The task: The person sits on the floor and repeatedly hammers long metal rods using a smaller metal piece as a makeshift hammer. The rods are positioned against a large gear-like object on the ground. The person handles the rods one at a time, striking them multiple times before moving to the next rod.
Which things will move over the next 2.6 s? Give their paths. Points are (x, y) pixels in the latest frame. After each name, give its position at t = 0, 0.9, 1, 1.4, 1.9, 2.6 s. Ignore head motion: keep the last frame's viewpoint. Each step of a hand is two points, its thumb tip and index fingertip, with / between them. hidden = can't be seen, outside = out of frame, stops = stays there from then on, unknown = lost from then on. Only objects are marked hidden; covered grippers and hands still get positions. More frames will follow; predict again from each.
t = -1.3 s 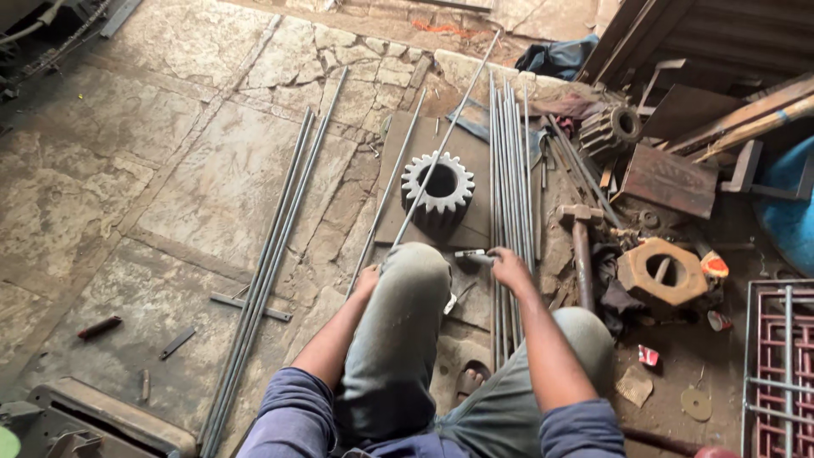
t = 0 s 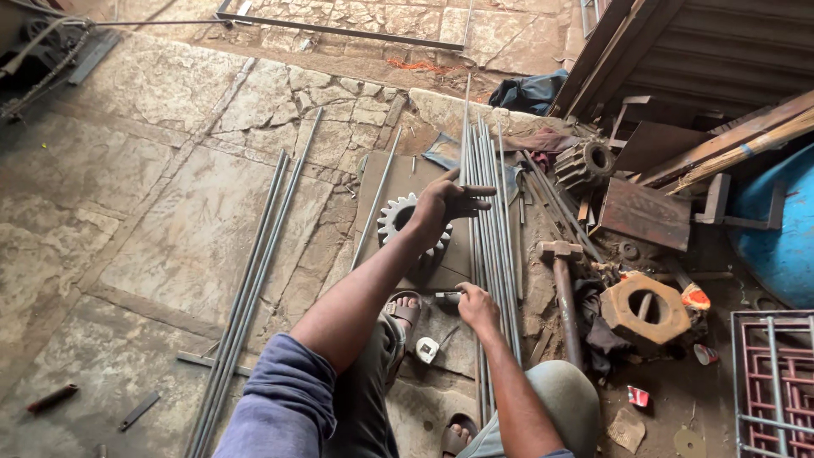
long thin metal rod: (464, 142) (448, 122) (448, 121) (444, 125) (451, 126) (434, 116)
small metal-handled hammer: (455, 298) (459, 293) (460, 291) (461, 298) (469, 318) (469, 318)
left hand: (455, 191)/(471, 165) (430, 171)/(436, 155) (429, 168)/(434, 152) (423, 177)/(433, 166) (460, 197)/(449, 173) (422, 158)/(397, 114)
right hand: (466, 295)/(459, 287) (476, 294)/(465, 289) (478, 294)/(467, 287) (463, 316)/(450, 309) (468, 276)/(487, 249) (700, 235)/outside

